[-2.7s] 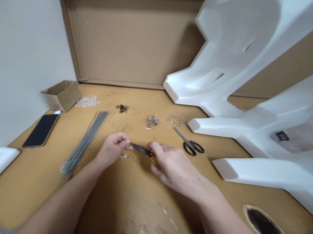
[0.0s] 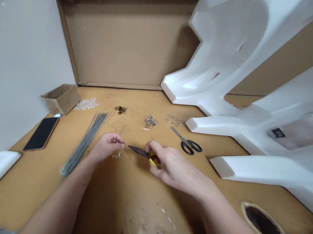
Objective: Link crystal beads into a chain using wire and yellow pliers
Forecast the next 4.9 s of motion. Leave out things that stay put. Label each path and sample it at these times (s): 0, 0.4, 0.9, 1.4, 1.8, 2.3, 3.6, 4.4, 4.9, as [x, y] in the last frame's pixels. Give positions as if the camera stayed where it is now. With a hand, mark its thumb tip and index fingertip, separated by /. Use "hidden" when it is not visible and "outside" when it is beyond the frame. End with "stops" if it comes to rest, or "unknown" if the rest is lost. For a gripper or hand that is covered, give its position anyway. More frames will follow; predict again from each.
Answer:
wire loop with crystal beads: [118, 151] [120, 153] [120, 153] [120, 153] [119, 154] [119, 154] [118, 157] [118, 160] [119, 161]
left hand: [126, 146]/[124, 145] [126, 147]/[126, 145] [127, 148]/[126, 145] [125, 146]/[124, 143] [125, 147]/[124, 144] [126, 148]/[124, 144] [125, 150]/[125, 147] [126, 155]/[127, 153] [124, 158]/[127, 159]
right hand: [155, 162]/[147, 155] [152, 161]/[145, 155] [152, 161]/[145, 155] [150, 157]/[143, 152] [152, 158]/[145, 154] [153, 157]/[144, 153] [156, 161]/[148, 158] [159, 166]/[150, 160] [160, 168]/[151, 163]

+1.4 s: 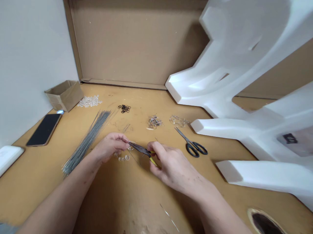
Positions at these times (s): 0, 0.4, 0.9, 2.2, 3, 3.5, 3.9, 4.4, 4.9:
yellow-handled needle-nose pliers: [149, 153] [150, 154] [150, 155] [152, 158] [155, 161] [155, 163] [155, 164] [157, 161] [157, 156]
wire loop with crystal beads: [123, 153] [123, 154] [122, 154] [121, 157] [121, 160] [123, 161] [126, 161] [127, 161] [125, 157]
left hand: [129, 146]/[128, 143] [129, 147]/[128, 144] [130, 148]/[128, 144] [129, 151]/[129, 147] [130, 155]/[131, 153] [127, 158]/[130, 160] [125, 160]/[128, 165] [131, 159]/[132, 161] [132, 147]/[130, 153]
right hand: [155, 159]/[148, 153] [156, 160]/[149, 155] [157, 159]/[149, 154] [161, 163]/[152, 159] [164, 168]/[154, 161] [164, 171]/[156, 165] [164, 171]/[157, 165] [163, 168]/[158, 161] [161, 162]/[157, 155]

